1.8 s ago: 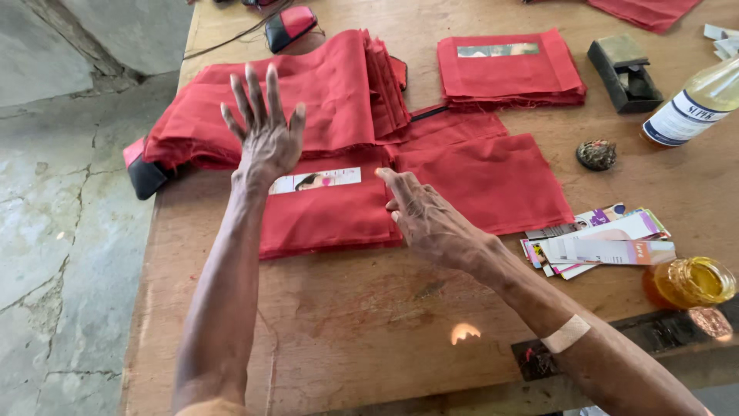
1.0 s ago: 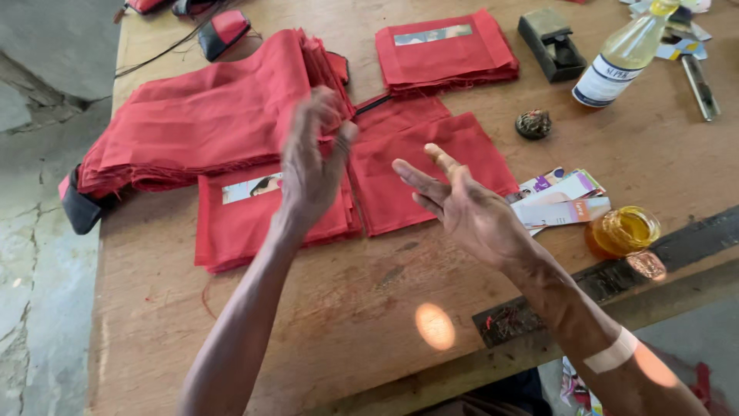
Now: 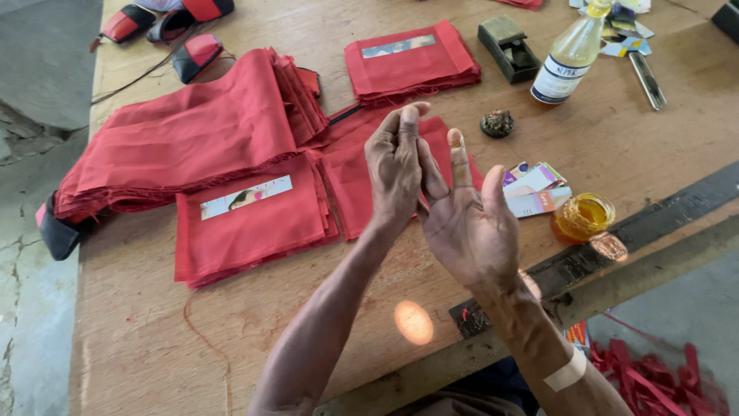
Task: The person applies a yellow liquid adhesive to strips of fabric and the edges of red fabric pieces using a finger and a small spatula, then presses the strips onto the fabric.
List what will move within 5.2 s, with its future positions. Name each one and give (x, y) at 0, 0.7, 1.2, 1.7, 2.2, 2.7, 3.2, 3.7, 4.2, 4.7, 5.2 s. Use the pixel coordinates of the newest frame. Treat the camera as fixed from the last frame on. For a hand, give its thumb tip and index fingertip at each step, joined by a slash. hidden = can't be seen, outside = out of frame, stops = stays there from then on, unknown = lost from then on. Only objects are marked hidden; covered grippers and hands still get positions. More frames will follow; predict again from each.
printed paper strip with purple and peach picture: (529, 205) (529, 205) (529, 205) (532, 194) (531, 170) (537, 178) (540, 274) (542, 278) (548, 286) stops
left hand: (416, 114)/(428, 110) (495, 181)/(510, 171) (501, 172)/(506, 148) (521, 206)/(515, 190) (511, 180)/(510, 174) (516, 189)/(512, 172) (530, 265)/(518, 241) (532, 270)/(520, 245) (532, 277)/(519, 247) (537, 280)/(525, 251) (524, 276)/(514, 258)
right hand: (508, 163)/(453, 129) (612, 217)/(635, 147) (646, 212)/(654, 150) (604, 244)/(599, 200) (614, 235)/(593, 197) (711, 211)/outside (632, 295)/(656, 247) (686, 254)/(692, 201) (623, 305)/(639, 248) (582, 342)/(597, 262) (558, 363)/(548, 280)

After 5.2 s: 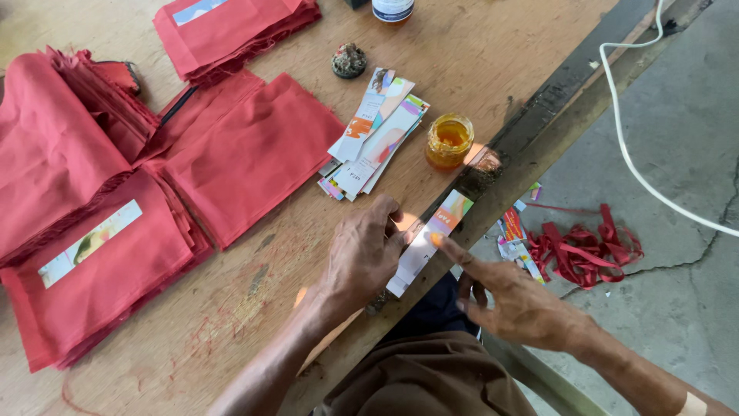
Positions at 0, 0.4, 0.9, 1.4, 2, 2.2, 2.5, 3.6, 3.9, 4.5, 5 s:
left hand: (408, 236)/(395, 220) (398, 252)/(384, 227) (391, 237)/(378, 221) (387, 236)/(375, 222) (384, 228)/(374, 218) (384, 228)/(373, 217) (372, 249)/(366, 230) (352, 290)/(343, 261) (350, 288)/(342, 261) (351, 289)/(344, 264) (399, 303)/(398, 279)
right hand: (463, 308)/(437, 229) (438, 342)/(401, 294) (471, 186)/(453, 139) (482, 179)/(457, 143) (470, 283)/(459, 198) (464, 280)/(461, 197) (465, 281)/(451, 204) (450, 299)/(403, 253) (456, 309)/(394, 271) (452, 314)/(390, 272) (495, 269)/(438, 227)

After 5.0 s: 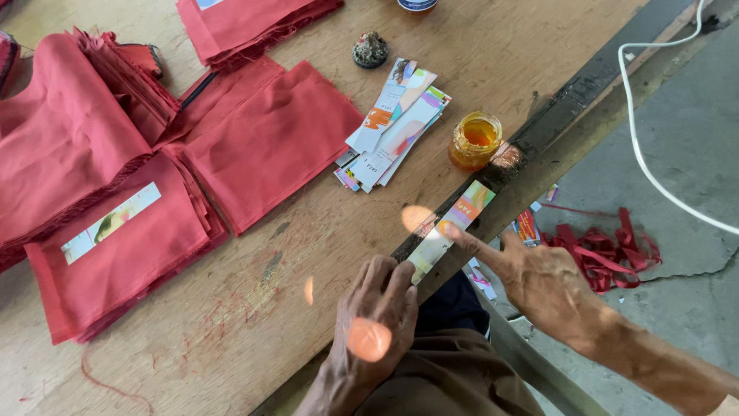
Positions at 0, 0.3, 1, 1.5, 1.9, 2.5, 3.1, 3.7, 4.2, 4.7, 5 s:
printed paper strip with purple and peach picture: (449, 231) (455, 229) (457, 222) (459, 214) (508, 168) (410, 183) (407, 168) (421, 162) (398, 194) (387, 203) (383, 201)
red fabric piece: (270, 144) (270, 144) (270, 144) (270, 144) (270, 144) (275, 141) (269, 141) (255, 151) (288, 275) (292, 292) (287, 295)
left hand: (413, 292)/(413, 269) (419, 289)/(418, 267) (421, 283)/(416, 275) (406, 290)/(391, 258) (407, 291)/(396, 256) (290, 190)/(283, 161) (240, 135)/(237, 124) (228, 134)/(237, 89) (306, 350)/(317, 314) (323, 376)/(359, 317) (369, 336)/(345, 284)
right hand: (510, 263)/(454, 219) (525, 246)/(488, 192) (435, 287)/(429, 250) (457, 233)/(463, 217) (534, 156)/(551, 147) (410, 201)/(410, 170) (406, 185)/(413, 153) (425, 165)/(442, 152) (406, 203)/(413, 181) (391, 211)/(395, 183) (379, 211)/(387, 189)

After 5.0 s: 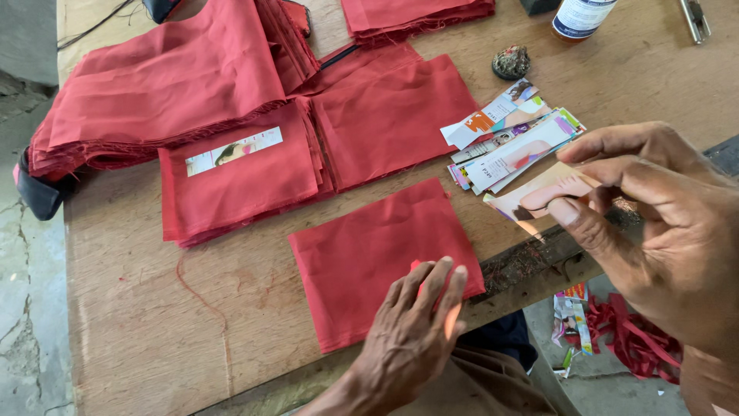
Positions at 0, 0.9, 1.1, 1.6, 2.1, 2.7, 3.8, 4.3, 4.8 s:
printed paper strip with purple and peach picture: (545, 194) (531, 192) (531, 185) (511, 185) (496, 208) (378, 225) (395, 224) (357, 225) (356, 224)
red fabric piece: (385, 261) (401, 259) (399, 259) (375, 251) stops
left hand: (461, 323)/(459, 266) (327, 242)/(301, 234) (324, 250)/(290, 223) (318, 237)/(295, 215) (429, 266)/(435, 237) (321, 263)/(310, 270) (333, 248)/(336, 245) (313, 247)/(302, 249) (315, 245)/(307, 246)
right hand: (555, 200)/(564, 182) (556, 198)/(562, 176) (547, 194)/(556, 179) (522, 195)/(521, 175) (542, 209)/(530, 198) (425, 212)/(425, 210) (452, 210)/(442, 204) (401, 212)/(409, 205) (399, 209)/(408, 201)

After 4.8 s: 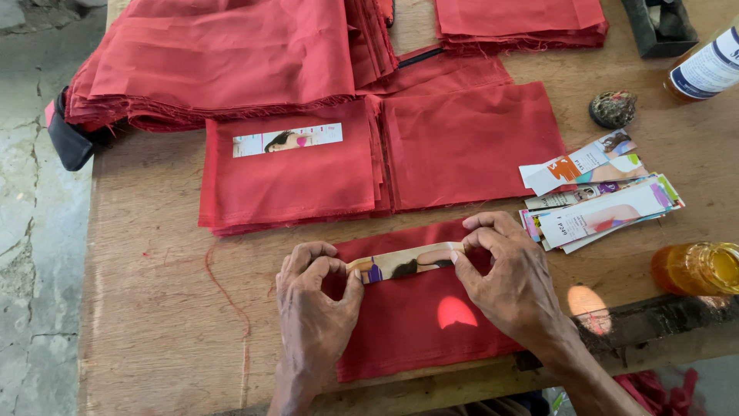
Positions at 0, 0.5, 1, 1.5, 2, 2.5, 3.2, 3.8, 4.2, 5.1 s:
left hand: (356, 276)/(347, 275) (358, 275)/(346, 273) (355, 271)/(321, 239) (350, 275)/(310, 240) (323, 319)/(291, 265) (331, 315)/(285, 267) (323, 311)/(276, 268) (319, 310)/(278, 270) (326, 313)/(282, 271) (380, 317)/(351, 267)
right hand: (456, 257)/(467, 249) (454, 255)/(467, 243) (557, 237)/(572, 200) (483, 281)/(480, 239) (490, 280)/(500, 233) (482, 285)/(498, 231) (484, 284)/(498, 226) (477, 288)/(494, 230) (476, 288)/(492, 232) (407, 309)/(411, 246)

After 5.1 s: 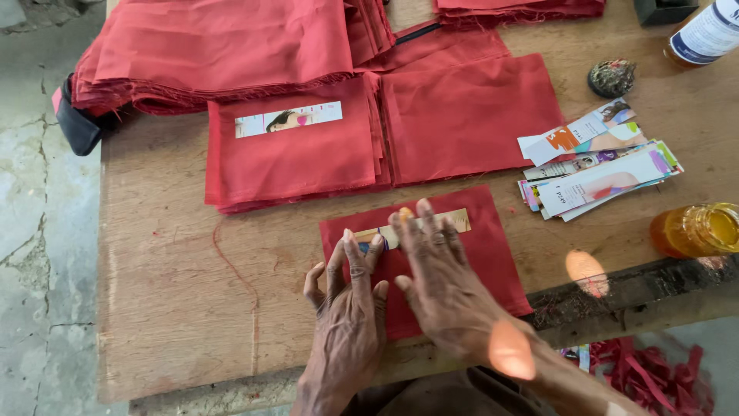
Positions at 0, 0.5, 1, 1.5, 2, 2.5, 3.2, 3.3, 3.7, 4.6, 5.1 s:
printed paper strip with purple and peach picture: (406, 232) (406, 231) (409, 232) (409, 236) (406, 238) (406, 236) (404, 237) (407, 239) (423, 269) (398, 243) (492, 229)
red fabric piece: (423, 265) (423, 265) (423, 265) (423, 265) (423, 265) (423, 265) (418, 269) (425, 273) (441, 296) (375, 256) (518, 235)
left hand: (379, 285)/(350, 233) (440, 274)/(418, 217) (416, 281)/(374, 227) (357, 277)/(308, 236) (367, 277)/(327, 228) (395, 276)/(360, 224) (329, 249)/(319, 224) (335, 245)/(331, 228) (383, 282)/(363, 220) (319, 247)/(195, 152) (398, 299)/(329, 136)
right hand: (406, 277)/(409, 214) (479, 258)/(502, 198) (473, 262)/(494, 200) (461, 253)/(476, 192) (472, 255)/(486, 199) (476, 262)/(488, 203) (484, 255)/(514, 190) (493, 248)/(527, 180) (420, 282)/(383, 206) (464, 243)/(482, 113) (570, 201)/(653, 86)

